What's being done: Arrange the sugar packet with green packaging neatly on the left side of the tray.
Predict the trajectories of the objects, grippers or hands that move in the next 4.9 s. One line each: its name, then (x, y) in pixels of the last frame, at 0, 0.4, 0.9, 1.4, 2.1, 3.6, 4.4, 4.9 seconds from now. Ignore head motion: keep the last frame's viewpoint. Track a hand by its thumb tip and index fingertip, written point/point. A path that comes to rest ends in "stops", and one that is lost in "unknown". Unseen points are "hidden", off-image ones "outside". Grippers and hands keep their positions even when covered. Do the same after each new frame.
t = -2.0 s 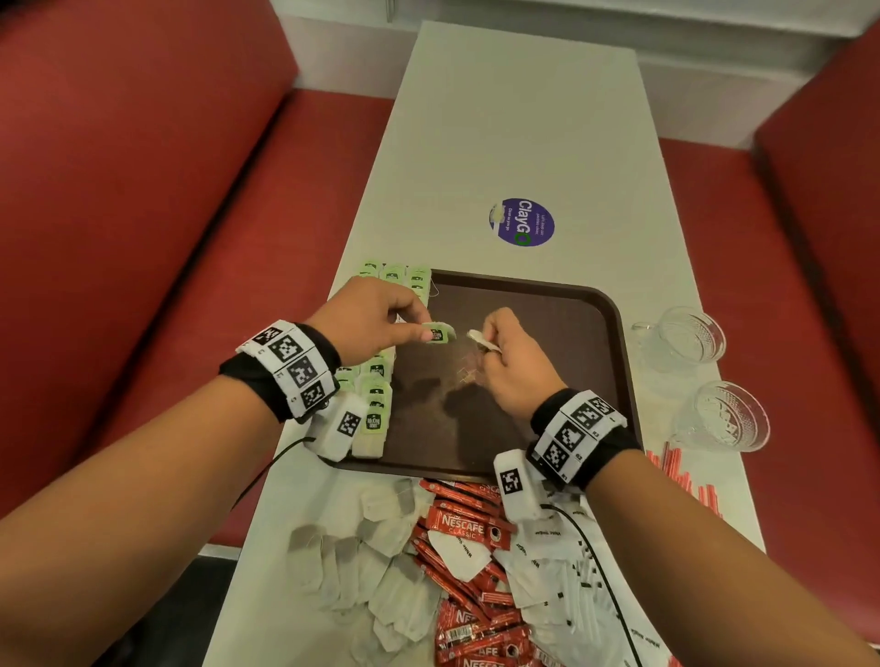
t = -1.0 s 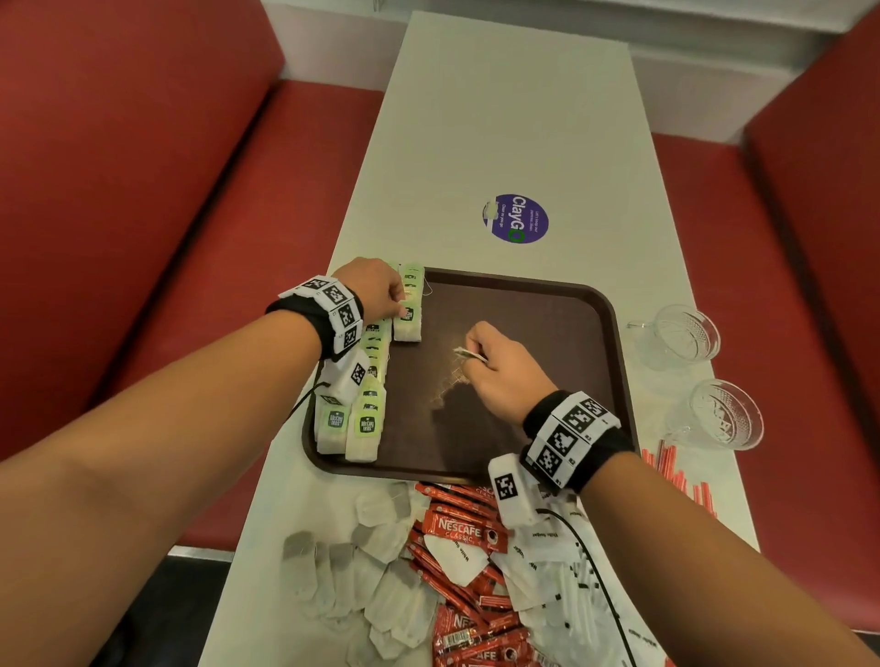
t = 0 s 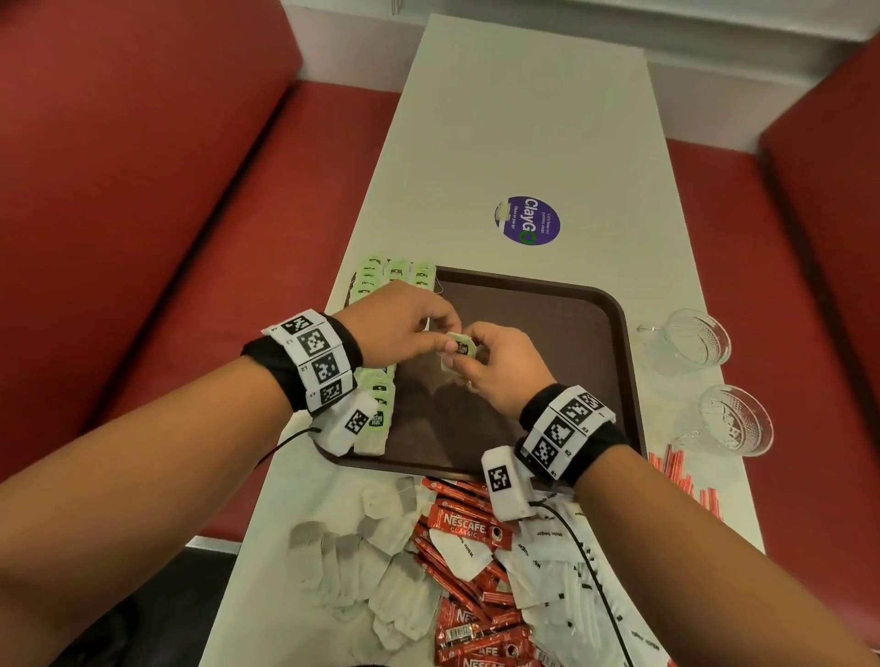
green-label sachet: (459, 348) (418, 334) (415, 343) (406, 357) (406, 357) hidden hidden hidden
green-label sachet: hidden hidden hidden hidden (378, 511) (413, 345) hidden hidden
green-label sachet: hidden hidden hidden hidden hidden (516, 397) (496, 395) (502, 380)
left hand: (455, 342)/(453, 339) (415, 323)/(413, 318) (422, 310)/(397, 297) (441, 322)/(413, 308) (362, 505)/(388, 494) (405, 349)/(399, 339) (442, 338)/(411, 312) (500, 342)/(487, 344)
right hand: (446, 356)/(455, 356) (456, 424)/(459, 405) (479, 471)/(469, 472) (465, 477)/(459, 472) (395, 532)/(392, 519) (490, 397)/(501, 375) (495, 391)/(487, 385) (491, 371)/(491, 374)

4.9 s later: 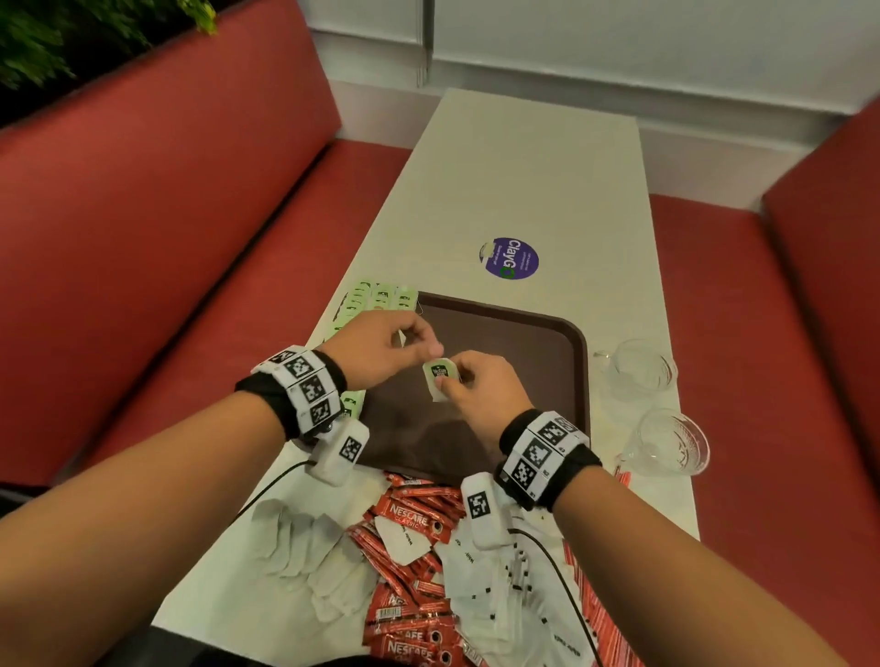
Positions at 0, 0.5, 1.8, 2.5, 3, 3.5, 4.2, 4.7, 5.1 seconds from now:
green-label sachet: (440, 378) (400, 359) hidden (376, 364) (376, 364) (376, 364) (376, 364) hidden hidden
green-label sachet: hidden hidden hidden hidden hidden (280, 500) (332, 432) (375, 397) (380, 374)
green-label sachet: hidden hidden hidden hidden (283, 487) (330, 474) (373, 422) (404, 406) (421, 393)
left hand: (441, 346)/(433, 349) (394, 344)/(397, 343) (394, 371)/(383, 367) (263, 536)/(287, 495) (269, 494)/(273, 457) (284, 529)/(294, 503) (345, 410)/(351, 411) (379, 388)/(377, 388) (382, 359)/(382, 359)
right hand: (438, 374)/(439, 377) (422, 413)/(427, 404) (424, 469)/(418, 465) (299, 544)/(308, 519) (289, 503)/(273, 474) (330, 483)/(336, 482) (348, 431)/(351, 425) (377, 409)/(384, 415) (414, 400)/(422, 386)

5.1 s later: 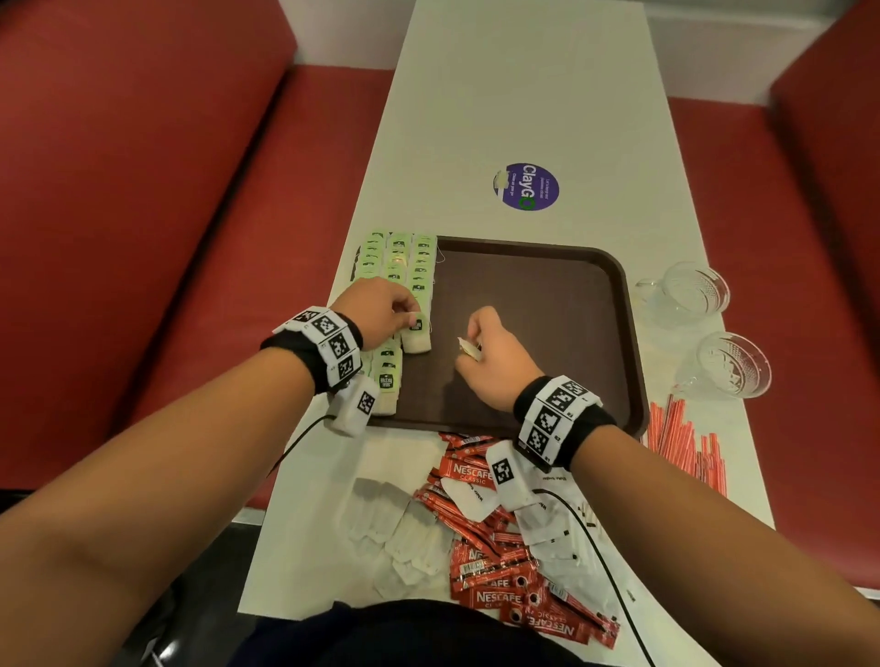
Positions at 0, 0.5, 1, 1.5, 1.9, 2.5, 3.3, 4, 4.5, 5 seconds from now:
green-label sachet: (469, 348) (469, 344) (460, 331) (418, 337) (415, 345) (413, 341) (413, 341) (413, 341) hidden hidden
green-label sachet: hidden hidden hidden hidden hidden hidden (328, 468) (401, 379) (415, 355) (414, 344)
green-label sachet: hidden hidden hidden hidden hidden hidden (372, 504) (434, 383) (458, 357) (457, 350)
left hand: (417, 317)/(415, 316) (431, 342)/(420, 324) (451, 334)/(449, 332) (413, 322)/(408, 325) (416, 354)/(413, 338) (379, 469)/(377, 453) (323, 452)/(333, 456) (414, 393)/(412, 383) (419, 346)/(415, 339) (433, 358)/(417, 330)
right hand: (462, 356)/(469, 340) (465, 355)/(472, 351) (446, 334)/(453, 337) (450, 350)/(442, 339) (434, 353)/(430, 356) (398, 468)/(396, 456) (387, 513)/(377, 484) (413, 406)/(411, 391) (452, 362)/(452, 349) (456, 357)/(455, 353)

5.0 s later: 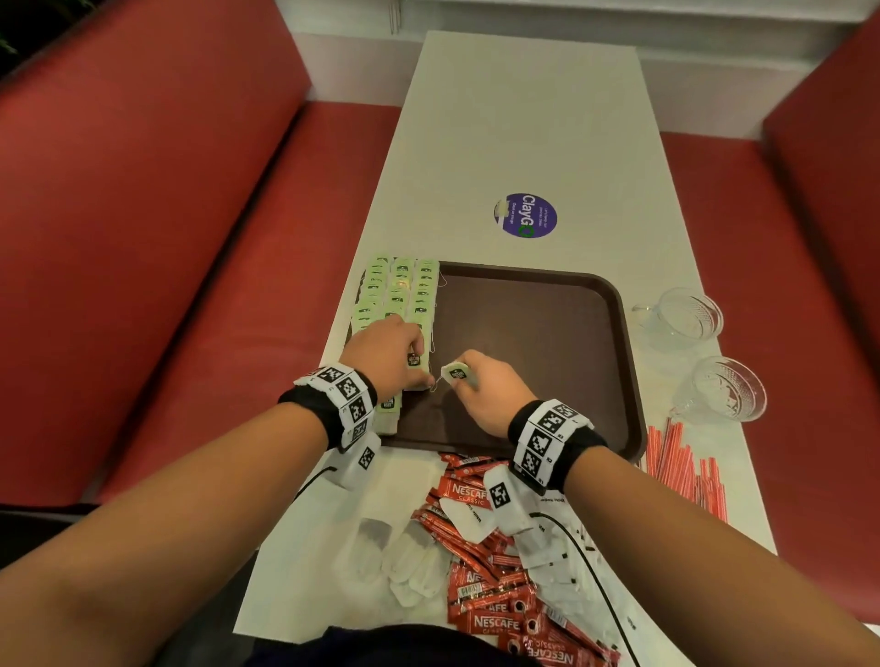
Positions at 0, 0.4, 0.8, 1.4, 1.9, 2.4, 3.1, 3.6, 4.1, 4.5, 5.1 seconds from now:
green-label sachet: (457, 371) (448, 369) (426, 380) (416, 380) (415, 374) (415, 374) (415, 374) (415, 374) (415, 374) (415, 374) hidden
green-label sachet: (369, 546) (369, 546) (369, 546) (369, 546) (369, 546) (366, 530) (362, 508) (389, 492) (397, 415) (417, 405) (416, 389)
green-label sachet: hidden hidden hidden hidden hidden hidden (399, 476) (417, 470) (429, 407) (444, 402) (449, 395)
left hand: (434, 379)/(418, 352) (443, 346)/(427, 363) (420, 365)/(420, 366) (426, 401)/(417, 374) (402, 415)/(402, 402) (378, 539)/(378, 510) (370, 539)/(372, 492) (372, 470)/(378, 468) (399, 431)/(407, 414) (415, 405)/(410, 405) (413, 381)/(404, 360)
right hand: (456, 378)/(455, 374) (449, 367)/(453, 376) (441, 385)/(441, 393) (442, 395)/(428, 399) (422, 423)/(427, 417) (419, 575)/(392, 542) (408, 484)/(415, 484) (423, 478)/(405, 455) (406, 421)/(415, 417) (415, 420)/(428, 422) (443, 403)/(448, 419)

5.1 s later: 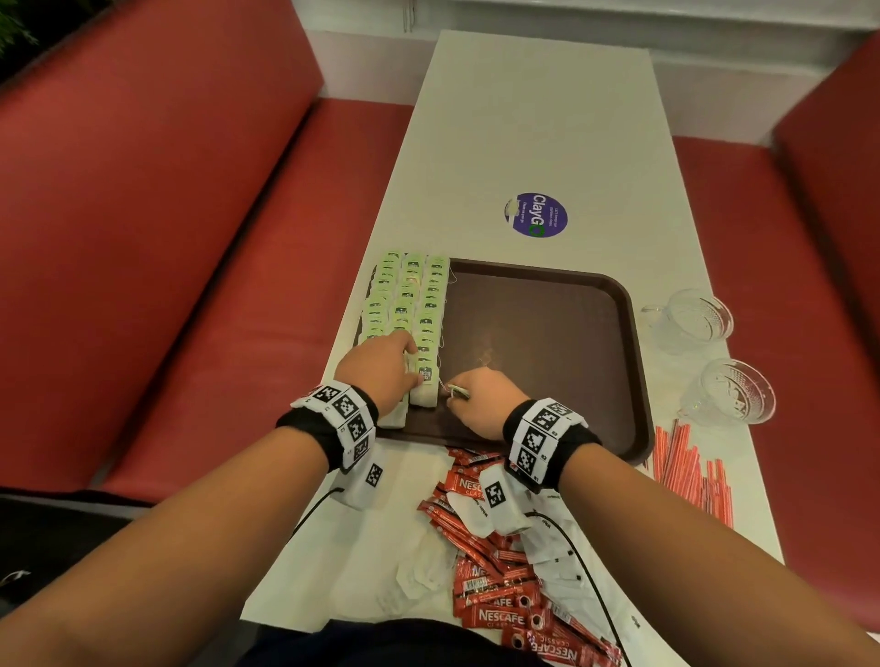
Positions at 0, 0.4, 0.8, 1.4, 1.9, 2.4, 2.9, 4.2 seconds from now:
green-label sachet: (458, 391) (448, 392) (444, 381) (425, 405) (420, 402) (418, 399) (418, 399) hidden
green-label sachet: hidden hidden hidden hidden hidden hidden (410, 577) (422, 404)
green-label sachet: hidden hidden hidden hidden hidden hidden (430, 572) (449, 408)
left hand: (422, 376)/(413, 355) (425, 403)/(423, 384) (428, 412)/(421, 384) (426, 394)/(417, 396) (422, 417)/(420, 393) (424, 518)/(413, 499) (403, 605)/(411, 561) (416, 390)/(416, 392)
right hand: (451, 399)/(456, 414) (447, 403)/(449, 414) (440, 390)/(450, 395) (451, 393)/(439, 392) (449, 402)/(434, 408) (436, 500)/(432, 480) (433, 592)/(426, 549) (425, 411)/(429, 413)

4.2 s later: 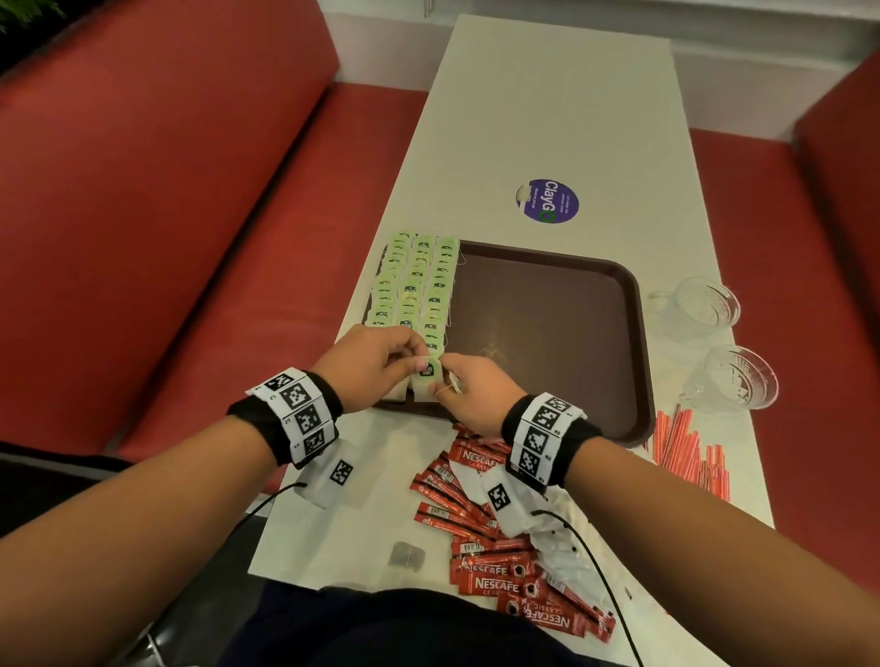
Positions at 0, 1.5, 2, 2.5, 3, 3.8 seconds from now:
green-label sachet: (454, 381) (426, 377) stops
green-label sachet: (404, 564) (404, 564) (404, 564) (404, 564) (420, 524) (437, 396)
left hand: (423, 362)/(422, 364) (426, 359)/(430, 362) (432, 401)/(426, 380) (424, 539)/(426, 519) (429, 510)/(422, 502) (438, 391)/(441, 389)
right hand: (430, 384)/(435, 386) (454, 395)/(457, 380) (485, 416)/(486, 421) (495, 417)/(485, 416) (478, 450)/(475, 431) (442, 404)/(450, 408)

